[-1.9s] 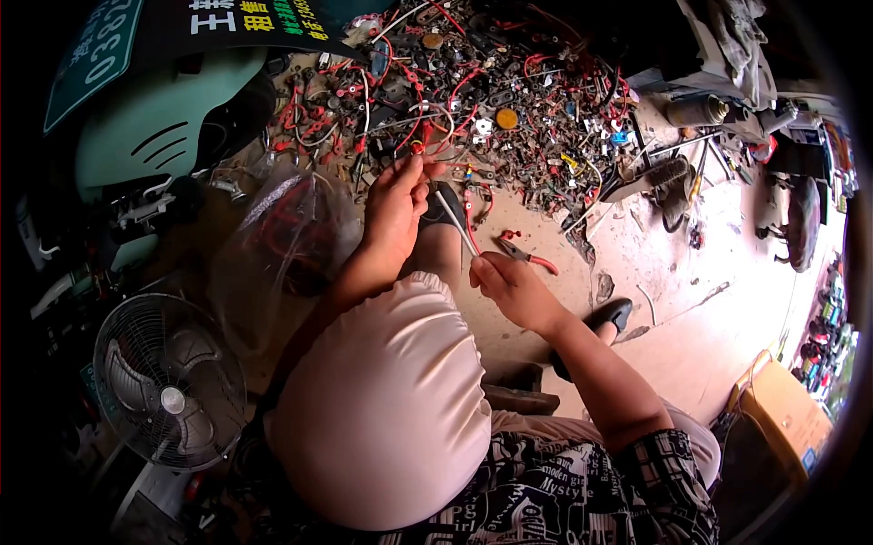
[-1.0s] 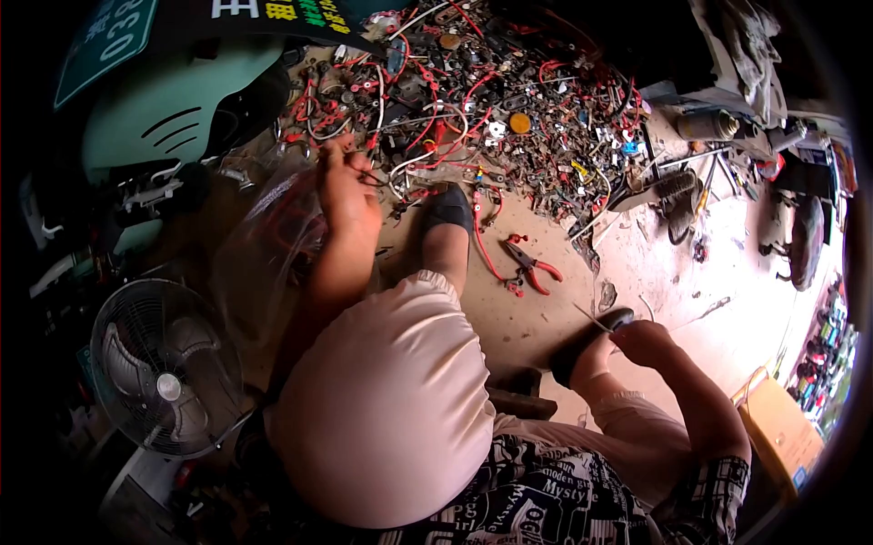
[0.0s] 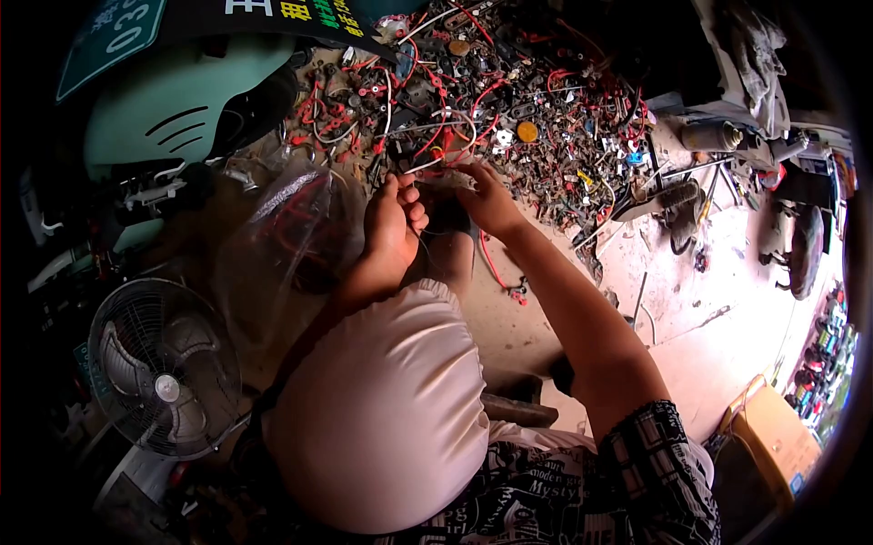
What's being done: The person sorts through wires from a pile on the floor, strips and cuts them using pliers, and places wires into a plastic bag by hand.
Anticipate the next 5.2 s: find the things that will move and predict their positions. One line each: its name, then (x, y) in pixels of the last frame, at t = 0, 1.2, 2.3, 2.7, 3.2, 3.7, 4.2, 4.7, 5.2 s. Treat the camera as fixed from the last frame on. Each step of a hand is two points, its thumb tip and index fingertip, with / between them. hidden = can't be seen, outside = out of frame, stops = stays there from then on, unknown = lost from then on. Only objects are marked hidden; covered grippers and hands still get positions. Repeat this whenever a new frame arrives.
bunch of short wire scraps: (413, 202) (438, 196) (395, 174) (447, 218) (357, 154) (416, 155) (458, 190) (471, 218) (394, 212)
long red wire: (475, 114) (494, 164) (507, 161) stops
small black connector: hidden hidden (422, 145) (484, 224) hidden hidden hidden hidden hidden
left hand: (390, 176)/(410, 179) (439, 183)/(449, 187) (417, 161)/(415, 150) (467, 208)/(470, 216) (362, 123)/(372, 131) (437, 155)/(426, 144) (470, 175)/(472, 177) (471, 187)/(485, 200) (386, 167)/(398, 181)
right hand: (459, 190)/(461, 168) (539, 171)/(544, 169) (532, 199)/(542, 185) (498, 205)/(504, 173) (498, 238)/(490, 230) (494, 263)/(488, 257) (497, 215)/(492, 204) (494, 250)/(492, 257) (478, 225)/(477, 229)

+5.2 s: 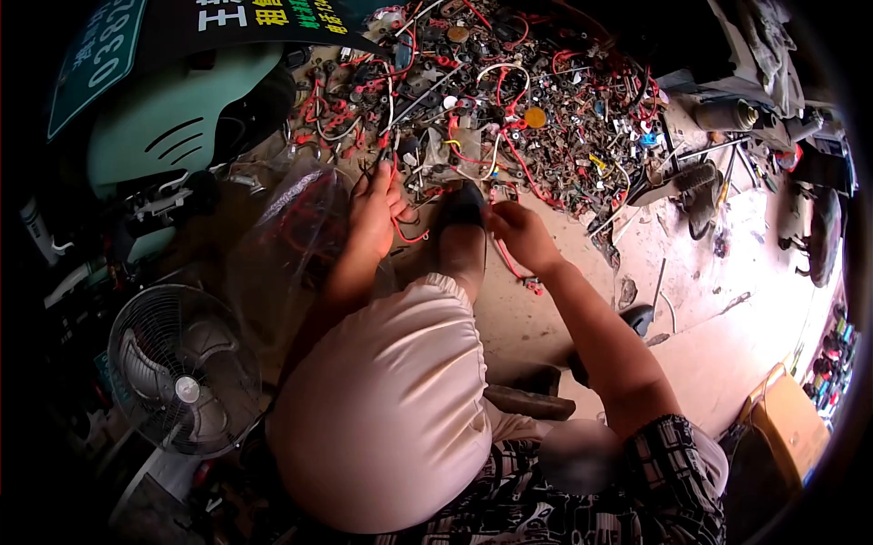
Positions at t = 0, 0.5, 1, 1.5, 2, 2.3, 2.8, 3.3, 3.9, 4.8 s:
bunch of short wire scraps: (398, 207) (413, 222) (415, 225) (414, 227) (418, 230) (423, 225) (430, 169) (412, 186) (424, 171) (360, 211)
short yellow wire: (452, 143) (452, 143) (451, 141) (438, 191) (426, 241) (426, 236) hidden hidden hidden hidden
left hand: (387, 162)/(400, 176) (404, 185)/(416, 194) (413, 197)/(423, 200) (409, 210)/(426, 213) (421, 217)/(430, 221) (419, 202)/(427, 208) (433, 158)/(431, 155) (421, 174)/(417, 180) (429, 137)/(435, 130) (311, 139)/(336, 137)
right hand: (486, 216)/(486, 220) (462, 169)/(455, 147) (464, 154)/(457, 132) (460, 166)/(461, 165) (446, 238)/(445, 230) (489, 218)/(491, 209) (493, 217)/(496, 198) (511, 332)/(489, 321) (507, 431)/(474, 407) (508, 282)/(490, 273)

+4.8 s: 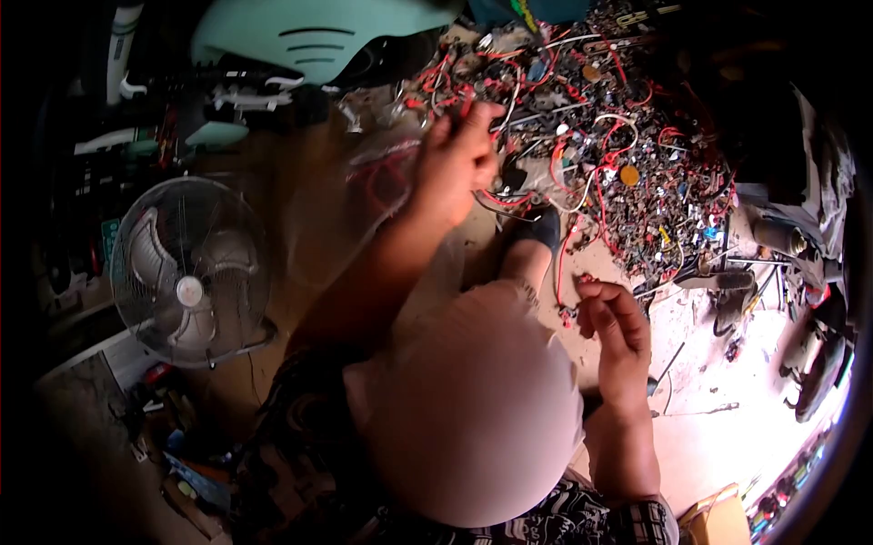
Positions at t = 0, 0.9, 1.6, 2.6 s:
clear plastic bag of wires: (366, 191) (378, 212) (380, 195) (353, 185)
bunch of short wire scraps: (491, 191) (356, 310) (361, 207) hidden
left hand: (478, 107)/(495, 116) (378, 264)/(378, 267) (340, 157)/(342, 143) (469, 114)/(463, 110)
right hand: (599, 304)/(583, 291) (592, 314)/(581, 305) (604, 299)/(591, 293) (566, 307)/(562, 296)

